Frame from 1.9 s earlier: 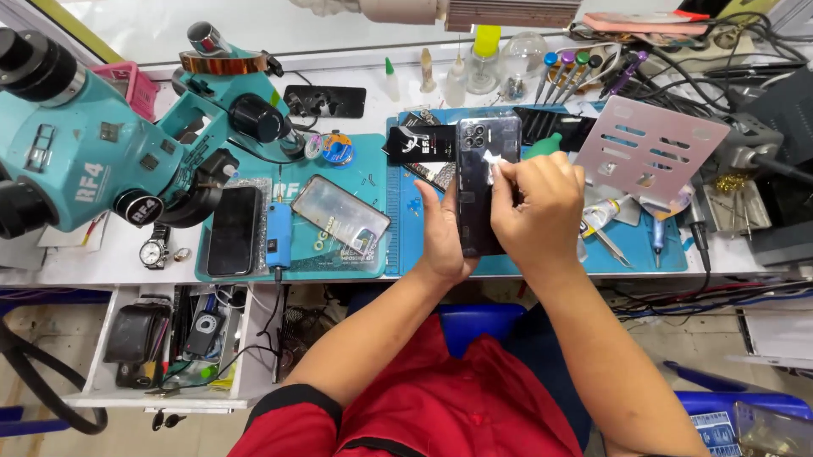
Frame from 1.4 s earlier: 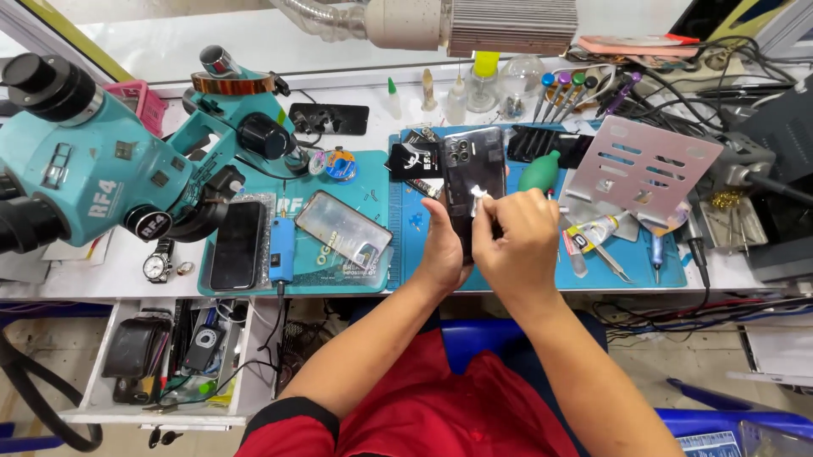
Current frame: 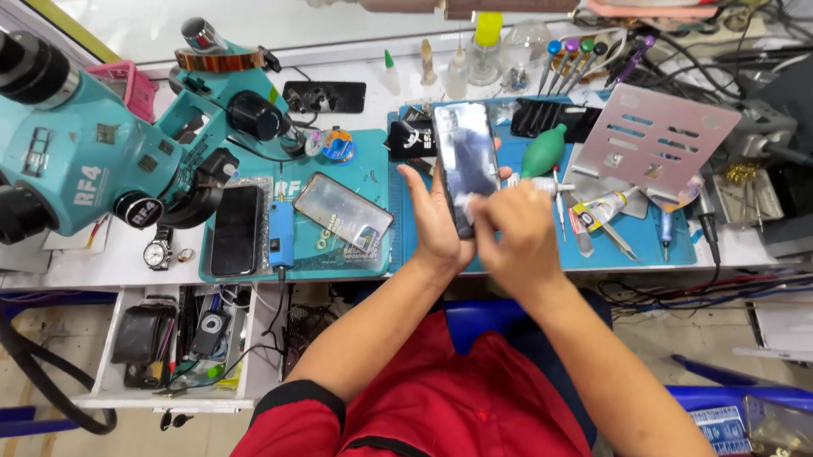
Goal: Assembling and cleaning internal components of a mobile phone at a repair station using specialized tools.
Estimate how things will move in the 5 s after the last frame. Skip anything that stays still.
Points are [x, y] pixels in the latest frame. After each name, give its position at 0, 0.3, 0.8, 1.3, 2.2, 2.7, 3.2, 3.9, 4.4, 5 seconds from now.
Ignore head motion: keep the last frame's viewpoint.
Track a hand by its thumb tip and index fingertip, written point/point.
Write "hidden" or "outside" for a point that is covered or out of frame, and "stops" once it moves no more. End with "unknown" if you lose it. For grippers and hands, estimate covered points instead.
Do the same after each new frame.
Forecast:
dark blue smartphone: [467, 165] [462, 161] [454, 162] [462, 160] [456, 153] [452, 157] [455, 159] [446, 155] [439, 145] [472, 107]
small white tissue wad: [469, 203] [459, 218] [540, 161] [459, 176] [540, 144] [471, 164] [536, 144] [531, 167] [492, 220] [492, 220]
metal tweezers: [616, 240] [616, 240] [616, 240] [616, 240] [616, 240] [616, 240] [616, 240] [616, 240] [607, 230] [623, 224]
left hand: [401, 167]/[464, 138] [397, 159]/[459, 134] [419, 152]/[461, 141] [429, 152]/[487, 140] [418, 143]/[465, 133] [421, 145]/[473, 135] [418, 146]/[467, 138] [410, 142]/[453, 136] [396, 137]/[445, 127] [439, 102]/[473, 87]
right hand: [475, 201]/[478, 214] [466, 218]/[468, 224] [543, 166]/[548, 169] [473, 176]/[468, 183] [550, 146]/[550, 149] [486, 163]/[480, 174] [547, 148]/[543, 155] [540, 169]/[540, 172] [608, 237]/[615, 233] [664, 250]/[647, 230]

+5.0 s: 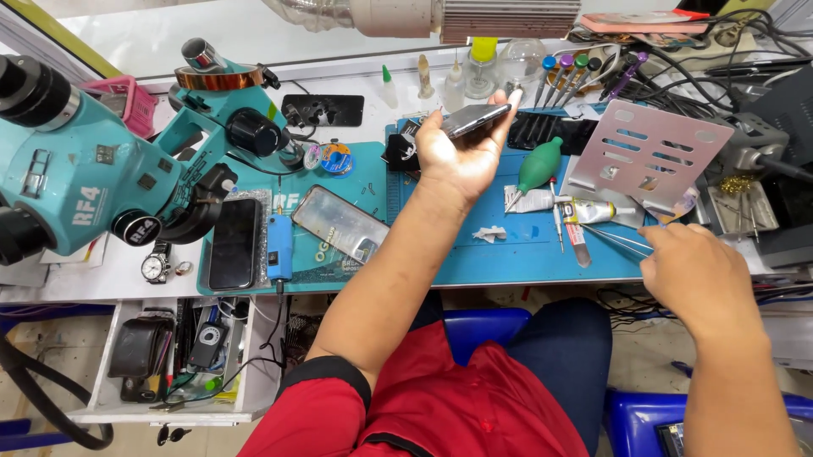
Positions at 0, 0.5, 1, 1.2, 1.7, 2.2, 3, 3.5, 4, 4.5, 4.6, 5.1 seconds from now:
dark blue smartphone: [471, 121] [479, 113] [482, 119] [484, 118] [484, 117] [484, 119] [485, 118] [485, 121] [486, 121] [465, 116] [455, 114] [472, 115]
metal tweezers: [622, 236] [730, 201] [593, 113] [590, 110] [594, 108] [582, 110] [580, 110] [579, 112] [584, 114] [609, 136] [607, 189] [624, 210]
left hand: [438, 116]/[471, 101] [444, 103]/[477, 86] [447, 107]/[483, 105] [447, 108]/[485, 107] [448, 106]/[486, 106] [451, 108]/[487, 106] [454, 108]/[489, 107] [456, 109]/[492, 108] [454, 110]/[491, 108] [430, 105]/[466, 100] [417, 107]/[453, 101] [438, 103]/[479, 97]
right hand: [664, 262]/[647, 242] [665, 235]/[677, 184] [571, 106]/[566, 107] [564, 105]/[561, 105] [562, 105]/[559, 106] [561, 107]/[551, 110] [554, 108]/[551, 109] [557, 110]/[548, 110] [563, 110]/[554, 113] [568, 135]/[562, 136] [543, 171]/[544, 167] [563, 215]/[547, 205]

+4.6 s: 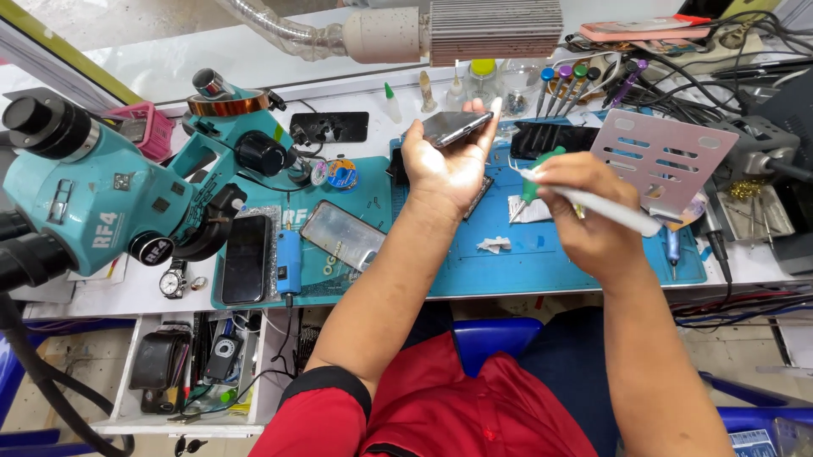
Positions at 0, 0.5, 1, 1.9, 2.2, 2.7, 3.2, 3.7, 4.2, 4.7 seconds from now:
dark blue smartphone: [453, 128] [470, 129] [486, 132] [494, 102] [500, 123] [498, 128] [494, 127] [494, 129] [489, 126] [467, 129]
metal tweezers: [594, 203] [620, 229] [621, 147] [597, 130] [607, 149] [592, 145] [599, 152] [591, 156] [596, 157] [621, 185]
left hand: [416, 123]/[452, 116] [435, 119]/[476, 111] [452, 118]/[497, 108] [464, 84]/[512, 82] [475, 103]/[514, 106] [473, 110]/[513, 112] [465, 107]/[503, 108] [467, 108]/[502, 112] [461, 106]/[498, 109] [445, 107]/[475, 113]
right hand: [536, 185]/[536, 181] [555, 228]/[540, 219] [568, 135]/[563, 134] [562, 132]/[555, 127] [576, 139]/[566, 142] [575, 136]/[559, 134] [576, 142]/[563, 142] [572, 144]/[558, 143] [571, 143]/[557, 142] [593, 171]/[581, 180]

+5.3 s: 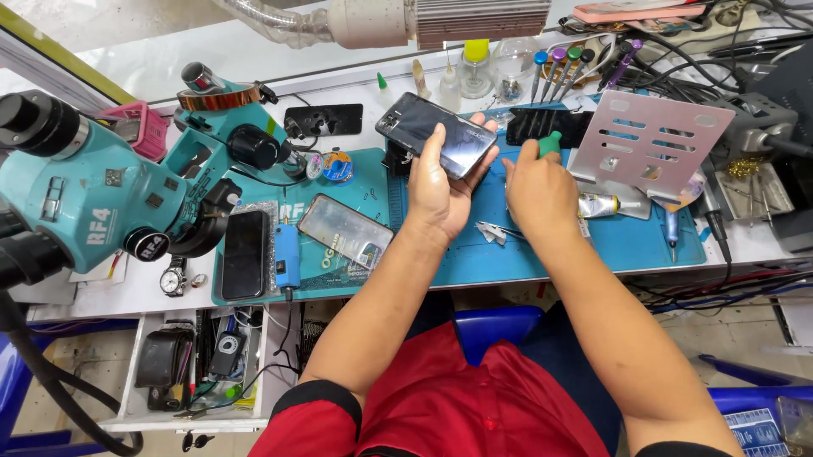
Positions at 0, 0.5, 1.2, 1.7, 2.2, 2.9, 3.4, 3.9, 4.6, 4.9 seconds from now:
dark blue smartphone: [436, 135] [429, 146] [474, 174] [476, 173] [477, 170] [392, 151] [439, 170] [450, 219] [456, 239] [456, 237]
green rubber air blower: [547, 150] [547, 137] [635, 182] [639, 186] [645, 175] [509, 145] [524, 165] stops
left hand: [446, 123]/[459, 118] [471, 143]/[464, 134] [518, 168]/[513, 164] [524, 172]/[519, 166] [525, 168]/[523, 163] [424, 152]/[426, 145] [433, 157]/[458, 152] [438, 257]/[440, 207] [209, 364]/[212, 349] [216, 337]/[226, 335]
right hand: [504, 160]/[533, 162] [543, 155]/[574, 126] [755, 168]/[618, 160] [754, 152]/[627, 185] [762, 119]/[644, 168] [498, 172]/[514, 125] [490, 211]/[460, 187] [464, 246]/[462, 229] [460, 231]/[465, 271] [462, 235]/[468, 239]

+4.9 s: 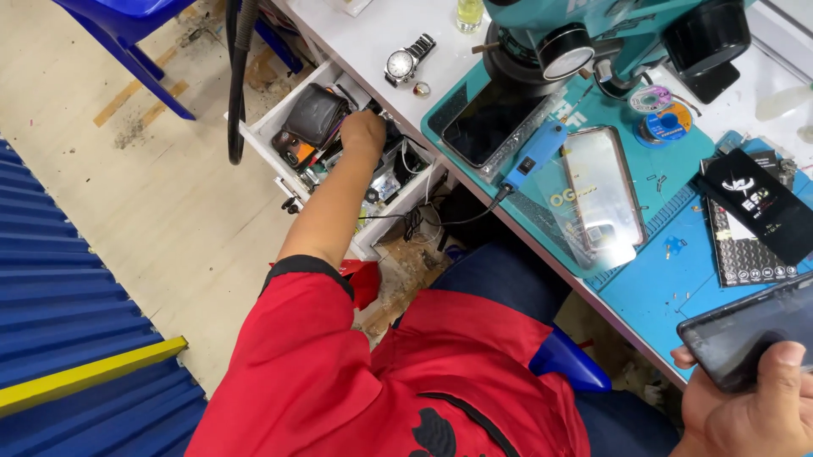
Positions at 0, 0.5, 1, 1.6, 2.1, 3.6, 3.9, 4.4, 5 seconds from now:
dark blue smartphone: [762, 330] [775, 346] outside outside outside outside outside outside outside
blue double-ended brush: hidden hidden [439, 211] outside outside outside outside outside outside
left hand: [366, 138]/[372, 144] [369, 143]/[366, 123] [417, 207]/[422, 209] outside outside outside outside outside outside
right hand: [796, 347]/[768, 343] [802, 367]/[798, 327] outside outside outside outside outside outside outside

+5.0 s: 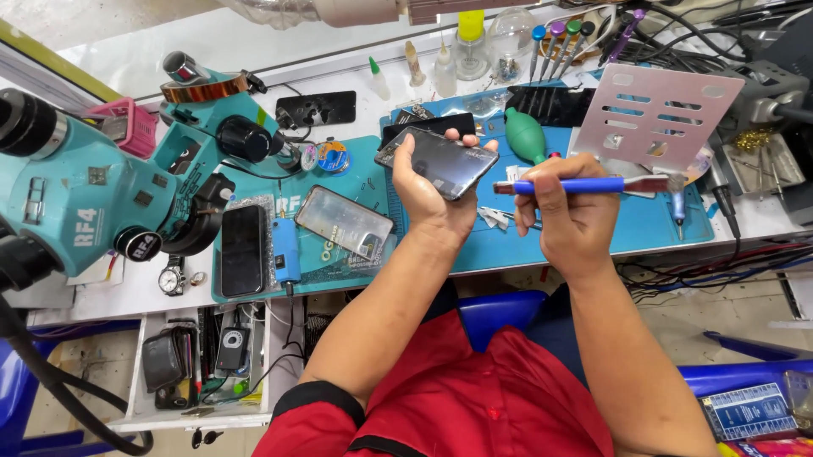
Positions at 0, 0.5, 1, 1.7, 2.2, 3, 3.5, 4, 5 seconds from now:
dark blue smartphone: [438, 161] [436, 162] [423, 158] [415, 155] [462, 145] [472, 144] [466, 160] [505, 186] [513, 189]
blue double-ended brush: [587, 185] [587, 182] [563, 176] [540, 227] stops
white charging cable: hidden hidden hidden hidden outside [785, 267] [741, 289] [739, 300] outside
left hand: [412, 134]/[435, 136] [411, 135]/[436, 135] [397, 132]/[419, 122] [366, 137]/[429, 110] [454, 132]/[453, 124] [454, 137]/[477, 122] [460, 151]/[483, 141] [500, 173]/[533, 176] [514, 177]/[539, 175]
right hand: [546, 174]/[535, 185] [540, 169]/[532, 180] [522, 173]/[522, 200] [631, 261]/[615, 270] [761, 288]/[757, 282] [710, 300]/[721, 292] [652, 327]/[649, 332] [772, 283]/[769, 284] [772, 288]/[798, 291]

